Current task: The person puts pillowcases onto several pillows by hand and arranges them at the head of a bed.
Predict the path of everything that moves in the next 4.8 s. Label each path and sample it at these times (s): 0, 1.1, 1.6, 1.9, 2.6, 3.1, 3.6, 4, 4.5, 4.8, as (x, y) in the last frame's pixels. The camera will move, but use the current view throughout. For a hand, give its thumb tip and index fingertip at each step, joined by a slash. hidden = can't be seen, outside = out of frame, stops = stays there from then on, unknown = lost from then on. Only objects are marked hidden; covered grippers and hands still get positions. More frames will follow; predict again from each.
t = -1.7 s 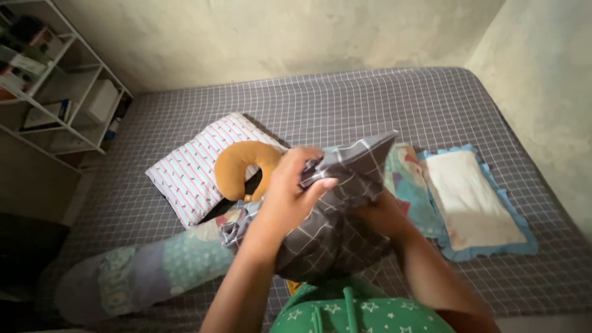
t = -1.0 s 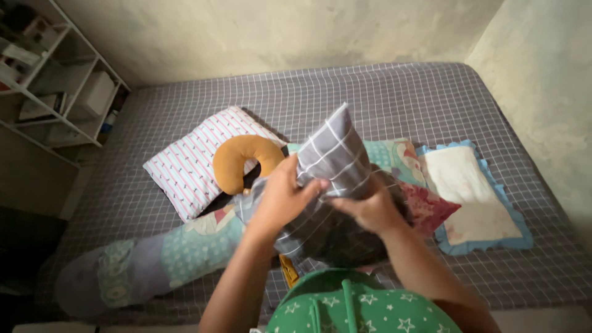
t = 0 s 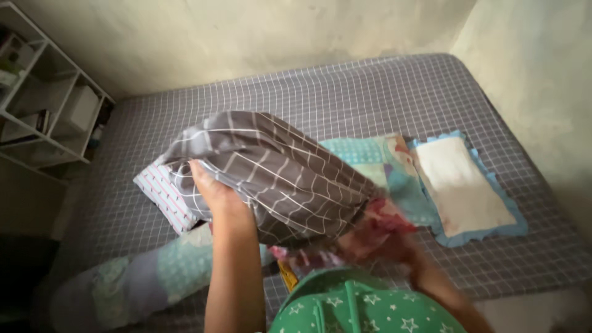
grey checked pillowcase: (273, 180) (308, 178) (272, 205) (253, 214) (298, 179) (360, 171) (315, 183) (349, 177) (367, 163) (362, 175)
pink floral pillow: (365, 231) (347, 206) (350, 212) (336, 206) (368, 207) (357, 233) (358, 218) (322, 246) (351, 205) (365, 219)
left hand: (191, 151)/(206, 138) (302, 174)/(303, 178) (319, 183)/(326, 161) (277, 161)/(285, 158) (248, 176)/(256, 175) (330, 197)/(325, 182) (308, 162)/(306, 164) (354, 189)/(362, 165) (288, 204)/(288, 186) (342, 227)/(322, 200)
right hand: (396, 195)/(394, 201) (337, 176)/(331, 172) (343, 170)/(335, 161) (358, 205)/(355, 176) (424, 166)/(426, 145) (424, 156)/(425, 138) (417, 165)/(418, 152) (315, 221)/(339, 188) (371, 130)/(386, 117) (350, 133)/(359, 126)

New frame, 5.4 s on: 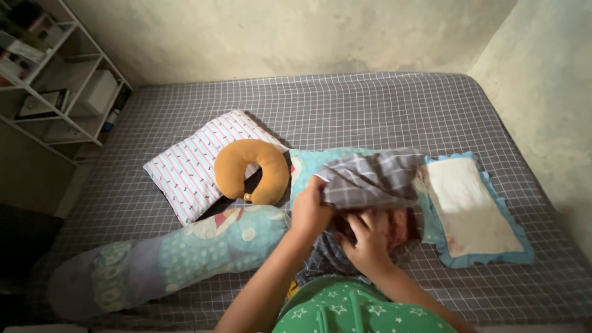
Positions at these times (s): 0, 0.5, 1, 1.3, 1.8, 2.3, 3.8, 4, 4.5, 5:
grey checked pillowcase: (365, 185) (380, 188) (366, 211) (350, 198) (337, 202) (345, 204) (336, 208) (332, 209) (337, 207) (332, 212)
pink floral pillow: (393, 227) (402, 227) (376, 230) (364, 231) (371, 222) (360, 182) (335, 159) (320, 163) hidden hidden
left hand: (328, 203)/(322, 183) (361, 233)/(365, 219) (328, 201)/(314, 193) (293, 172)/(297, 170) (275, 209)/(280, 195) (297, 178)/(292, 172) (338, 181)/(336, 169) (305, 163)/(299, 160) (293, 157)/(290, 153) (298, 214)/(287, 213)
right hand: (339, 233)/(349, 211) (337, 215)/(336, 201) (335, 217)/(330, 208) (383, 237)/(386, 231) (379, 191)/(381, 181) (412, 164)/(416, 157) (374, 175)/(376, 176) (384, 196)/(384, 188) (396, 185)/(401, 178) (371, 205)/(374, 205)

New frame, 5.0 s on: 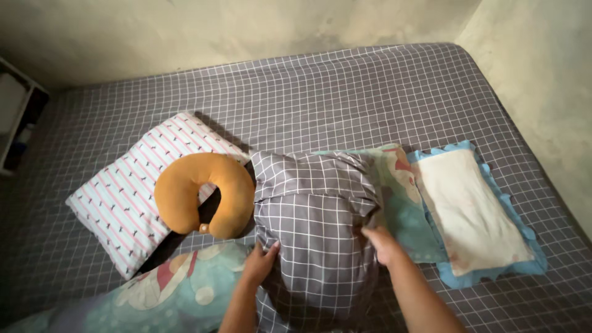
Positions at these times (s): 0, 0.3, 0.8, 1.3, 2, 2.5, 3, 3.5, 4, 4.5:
grey checked pillowcase: (316, 236) (382, 169) (344, 220) (346, 232) (264, 185) (330, 188) (325, 234) (325, 239) (328, 236) (483, 207)
left hand: (275, 245)/(263, 242) (278, 231)/(274, 223) (255, 220)/(240, 201) (366, 220)/(356, 193) (229, 240)/(220, 235) (227, 236)/(241, 232) (319, 223)/(304, 198) (267, 224)/(249, 211) (262, 240)/(250, 244) (437, 129)/(424, 110)
right hand: (363, 223)/(366, 220) (391, 161)/(387, 146) (348, 278)/(338, 266) (379, 208)/(389, 191) (274, 141)/(282, 126) (396, 104)/(397, 96) (335, 204)/(345, 183) (392, 206)/(410, 196) (397, 223)/(402, 218) (547, 297)/(533, 293)

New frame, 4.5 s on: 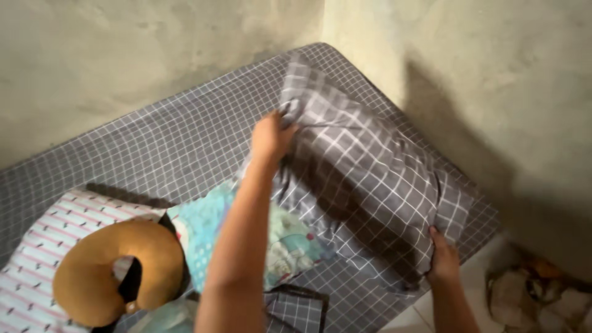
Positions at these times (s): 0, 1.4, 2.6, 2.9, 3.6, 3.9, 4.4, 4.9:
grey checked pillowcase: (361, 180) (216, 163) (357, 186) (410, 148) (411, 172) (403, 162) (400, 161) (398, 164)
left hand: (296, 130)/(281, 117) (194, 297)/(201, 277) (239, 165)/(249, 155) (307, 113)/(305, 115) (340, 219)/(336, 209) (299, 199)/(293, 180) (293, 202)/(292, 185) (292, 210)/(291, 192)
right hand: (433, 232)/(427, 231) (333, 146)/(308, 136) (473, 197)/(464, 193) (526, 186)/(521, 185) (446, 245)/(456, 251) (410, 161)/(436, 148) (338, 153)/(350, 139) (316, 155)/(316, 135)

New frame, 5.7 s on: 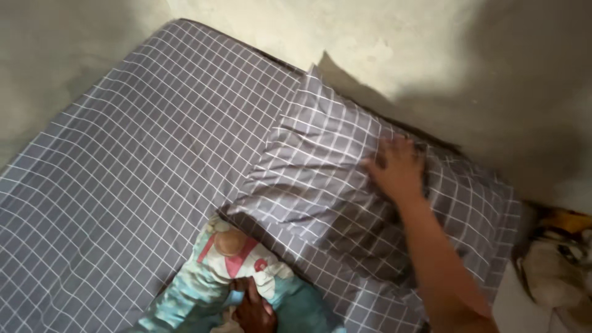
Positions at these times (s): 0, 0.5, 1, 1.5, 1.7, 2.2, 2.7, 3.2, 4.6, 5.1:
grey checked pillowcase: (375, 190) (366, 191) (377, 192) (377, 189) (378, 179) (378, 169) (402, 194) (398, 232) stops
left hand: (265, 290)/(250, 267) (266, 296)/(250, 273) (266, 299)/(253, 279) (319, 217)/(310, 194) (337, 176)/(310, 147) (325, 169)/(294, 145) (328, 221)/(308, 202) outside outside unknown
right hand: (365, 161)/(383, 138) (357, 179)/(385, 163) (275, 214)/(273, 187) (329, 236)/(336, 195) (366, 218)/(385, 184) (380, 229)/(411, 198) (390, 233)/(418, 203) (310, 327)/(313, 292) outside outside

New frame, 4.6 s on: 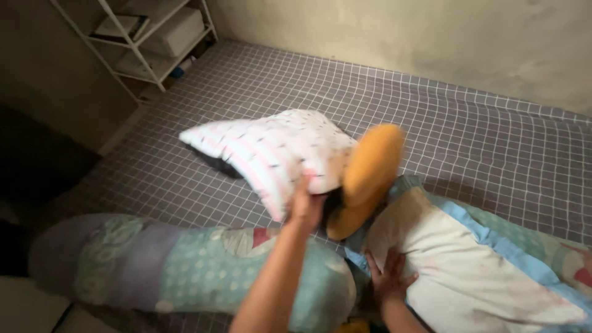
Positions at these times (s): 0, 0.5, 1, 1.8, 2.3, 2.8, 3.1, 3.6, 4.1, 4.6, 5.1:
striped pillow with bow print: (278, 157) (369, 255) (474, 329) outside stops
folded grey checked cover with drawstrings: outside outside outside outside (406, 298) (413, 291) (411, 280) (404, 316) (369, 325) (363, 318) (371, 302)
left hand: (304, 172)/(310, 165) (370, 255)/(397, 189) outside/(360, 326) outside outside outside outside outside outside outside outside
right hand: (380, 280)/(372, 255) (418, 325)/(393, 305) outside outside outside outside outside outside outside outside outside

